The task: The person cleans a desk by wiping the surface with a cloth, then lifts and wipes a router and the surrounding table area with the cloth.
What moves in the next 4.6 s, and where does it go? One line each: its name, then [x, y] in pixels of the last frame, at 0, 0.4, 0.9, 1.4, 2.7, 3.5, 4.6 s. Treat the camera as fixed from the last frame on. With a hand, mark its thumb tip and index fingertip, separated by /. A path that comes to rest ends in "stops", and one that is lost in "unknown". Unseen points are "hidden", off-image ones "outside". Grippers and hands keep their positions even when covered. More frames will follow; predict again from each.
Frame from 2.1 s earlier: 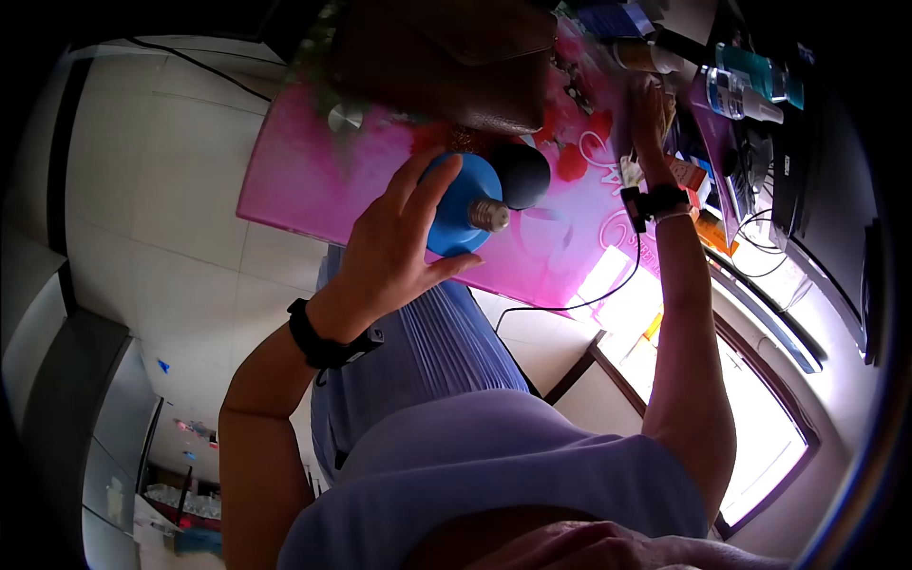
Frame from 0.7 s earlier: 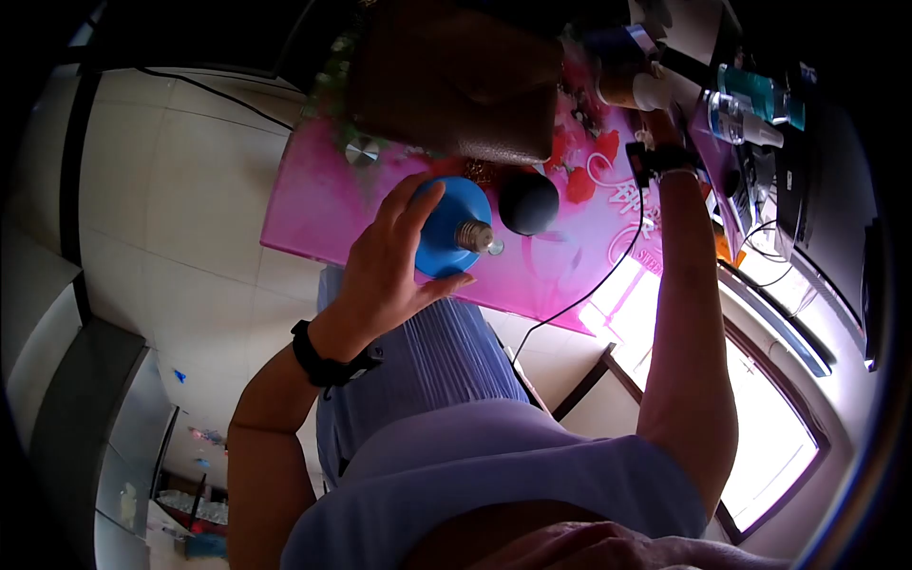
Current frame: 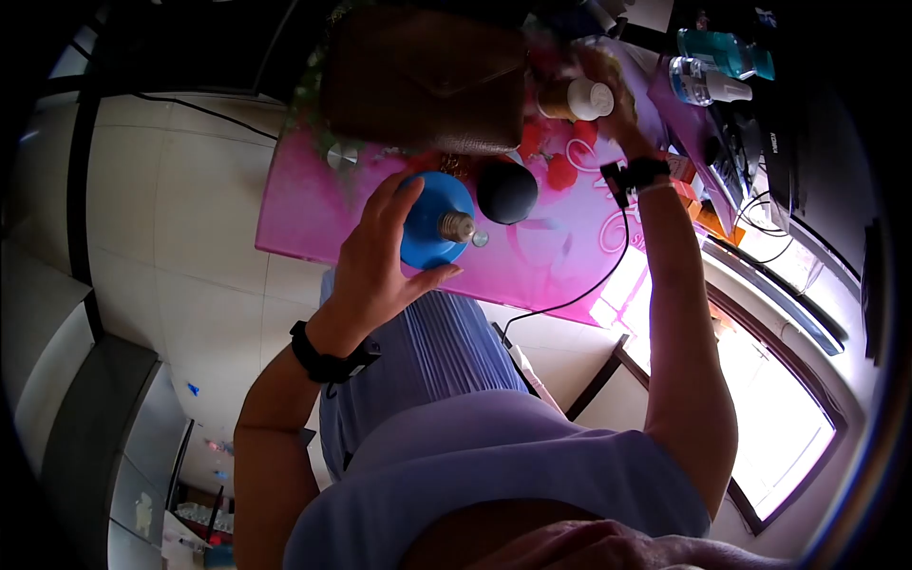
blue light bulb: [436, 221] [420, 221] [459, 241] [478, 264] [451, 223] [422, 218] [400, 199]
patterned cleaning cloth: [613, 74] [637, 69] [627, 126] [609, 189] stops
dark blue bottle with silver cap: [587, 19] [587, 19] [587, 19] [587, 19] [587, 19] outside [577, 251]
left hand: [453, 267]/[417, 177] [439, 268]/[398, 180] [473, 290]/[453, 206] [492, 317]/[480, 233] [470, 284]/[443, 179] [441, 273]/[396, 174] [535, 300]/[569, 236]
right hand: [580, 89]/[582, 55] [605, 58]/[608, 37] [582, 118]/[587, 90] [555, 104]/[597, 83] [643, 112]/[643, 103] [579, 3]/outside [571, 280]/[608, 233]

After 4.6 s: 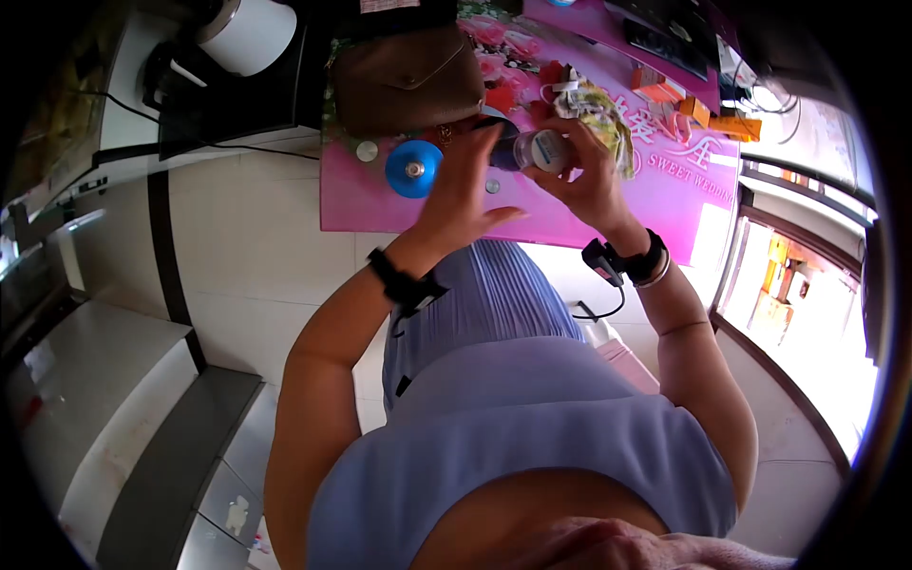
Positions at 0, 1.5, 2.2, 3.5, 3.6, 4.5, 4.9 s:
patterned cleaning cloth: [598, 121] [630, 184] [633, 184] [661, 175] [654, 166] [613, 124] [569, 91]
dark blue bottle with silver cap: [533, 151] [601, 178] [600, 180] [581, 137] [603, 84] [610, 52] [610, 52]
left hand: [520, 204]/[502, 135] [586, 201]/[595, 166] [601, 207]/[598, 168] [582, 172]/[567, 118] [570, 175]/[553, 107] [449, 175]/[436, 136] [503, 164]/[509, 127]
right hand: [532, 172]/[542, 125] [649, 167]/[631, 167] [643, 185]/[655, 174] [590, 144]/[601, 114] [606, 90]/[619, 74] [570, 141]/[577, 104] [571, 126]/[566, 97]

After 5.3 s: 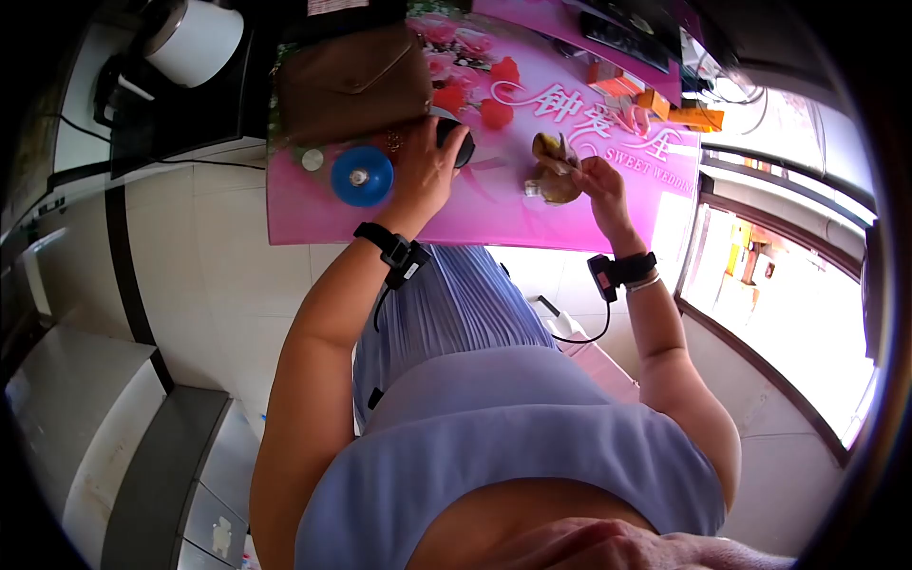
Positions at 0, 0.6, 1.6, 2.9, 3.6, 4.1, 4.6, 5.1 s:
patterned cleaning cloth: [553, 168] [548, 175] [499, 56] [460, 33] [463, 38] [462, 56] [488, 77] [505, 156]
round black case: [452, 142] [450, 142] [452, 141] [450, 143] [451, 143] [451, 142] [441, 82] [458, 4]
left hand: [451, 167]/[463, 126] [454, 170]/[463, 127] [450, 163]/[455, 122] [449, 164]/[455, 121] [449, 164]/[458, 123] [444, 161]/[457, 124] [440, 116]/[444, 48] [462, 39]/[482, 8]
right hand: [575, 174]/[575, 173] [575, 166]/[591, 152] [503, 19]/[506, 13] [423, 19]/outside [421, 24]/[411, 2] [436, 49]/[420, 29] [459, 89]/[444, 59] [485, 177]/[478, 144]

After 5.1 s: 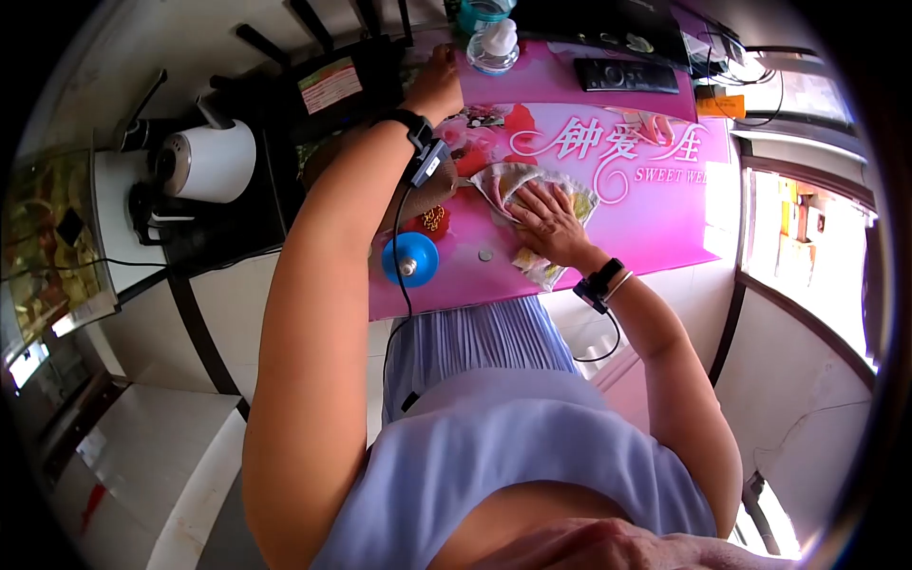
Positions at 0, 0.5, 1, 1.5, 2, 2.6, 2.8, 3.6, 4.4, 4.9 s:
blue light bulb: [409, 259] [409, 259] [416, 259] [435, 255] [542, 204] [623, 157] [632, 150] [624, 147] stops
patterned cleaning cloth: [536, 211] [541, 207] [543, 254] [674, 232] [581, 139] [686, 202] [702, 200] [609, 242] stops
round black case: [450, 60] [465, 72] [482, 87] stops
brown leather purse: [425, 182] [425, 182] [425, 182] [425, 182] [425, 182] [425, 182] [425, 182] [395, 173] [397, 194] [443, 235]
left hand: [467, 96]/[475, 61] [435, 255]/[437, 206] [428, 287]/[424, 236] [453, 276]/[440, 231] [554, 235]/[549, 182] [630, 183]/[632, 142] [636, 174]/[641, 138] [380, 155]/[379, 116] [370, 186]/[363, 141] [402, 247]/[406, 230]
right hand: [521, 234]/[509, 205] [520, 223]/[513, 194] [533, 279]/[525, 257] [665, 234]/[675, 218] [547, 130]/[554, 105] [691, 191]/[698, 175] [713, 195]/[722, 182] [584, 264]/[591, 233] stops

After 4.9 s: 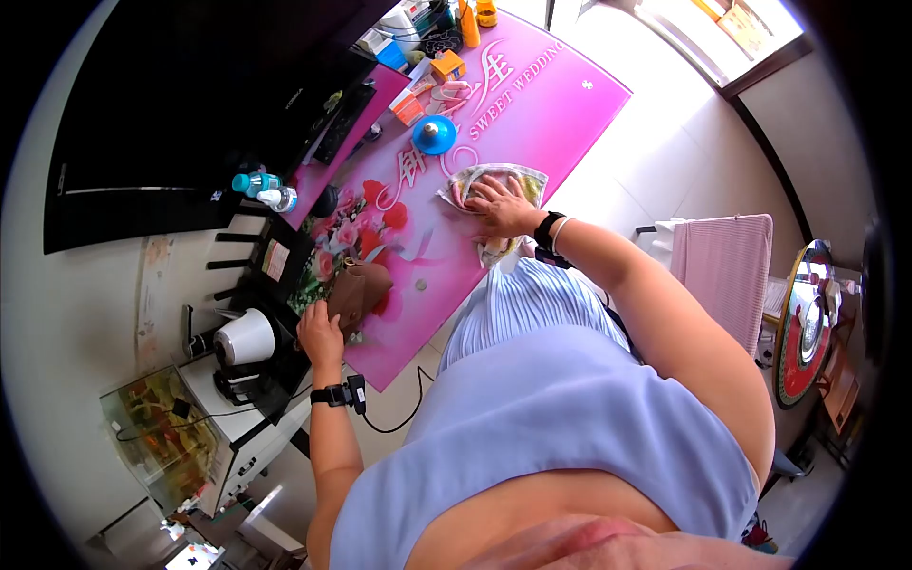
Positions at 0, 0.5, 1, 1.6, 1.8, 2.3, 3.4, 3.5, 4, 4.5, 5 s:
patterned cleaning cloth: [496, 202] [495, 202] [494, 203] [499, 202] [499, 202] [499, 202] [499, 202] [499, 202] [463, 188] [413, 236] [396, 211]
brown leather purse: [356, 295] [368, 301] [366, 308] [491, 351] [626, 317] [842, 262] hidden hidden hidden hidden hidden
left hand: [336, 317]/[325, 307] [353, 324]/[346, 312] [345, 332]/[336, 313] [458, 359]/[470, 353] [625, 321]/[634, 316] [811, 266]/[818, 252] [567, 289]/[558, 276] [541, 291]/[530, 279] [414, 355]/[401, 346] [363, 299]/[343, 282] [330, 205]/[320, 193]
right hand: [477, 234]/[466, 202] [480, 238]/[466, 197] [483, 236]/[469, 199] [595, 308]/[593, 290] [683, 326]/[685, 294] [848, 272]/[850, 264] [786, 225]/[785, 217] [752, 192]/[747, 180] [440, 228]/[426, 200] [417, 277]/[397, 255] [381, 230]/[366, 206]

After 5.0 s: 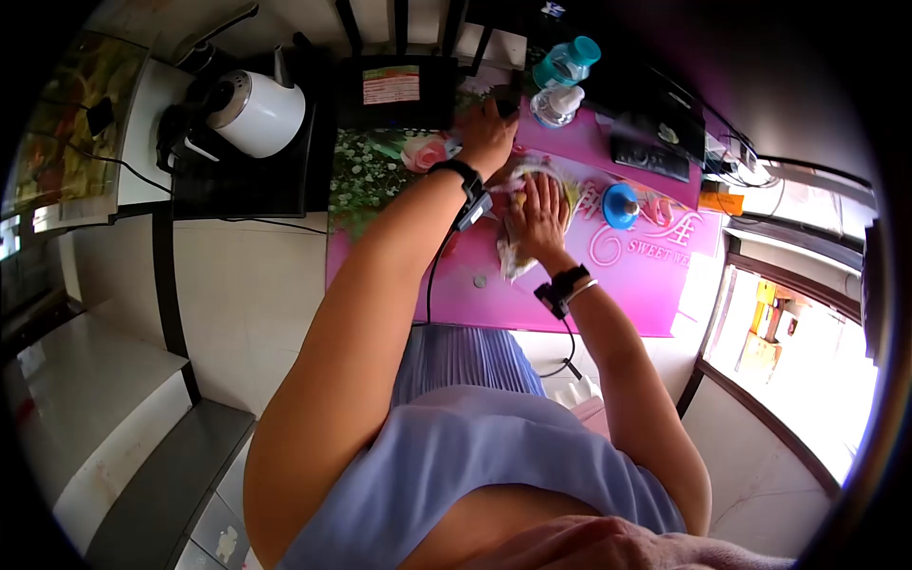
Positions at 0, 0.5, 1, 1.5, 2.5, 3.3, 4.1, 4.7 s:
patterned cleaning cloth: [533, 208] [484, 131] [485, 133] [452, 232] [372, 291] [432, 198] [412, 251] [420, 252]
round black case: [503, 103] [423, 210] [409, 245] [353, 259] [295, 293] [390, 248] [495, 190] [574, 160]
left hand: [509, 131]/[518, 113] [437, 235]/[437, 194] [425, 265]/[423, 227] [371, 278]/[367, 242] [313, 306]/[310, 275] [399, 268]/[411, 230] [419, 251]/[418, 189] [406, 263]/[417, 231]
right hand: [512, 208]/[528, 177] [462, 102]/[477, 76] [457, 129]/[463, 96] [427, 278]/[429, 240] [363, 333]/[348, 326] [404, 241]/[408, 207] [504, 198]/[510, 184] [471, 213]/[480, 190]

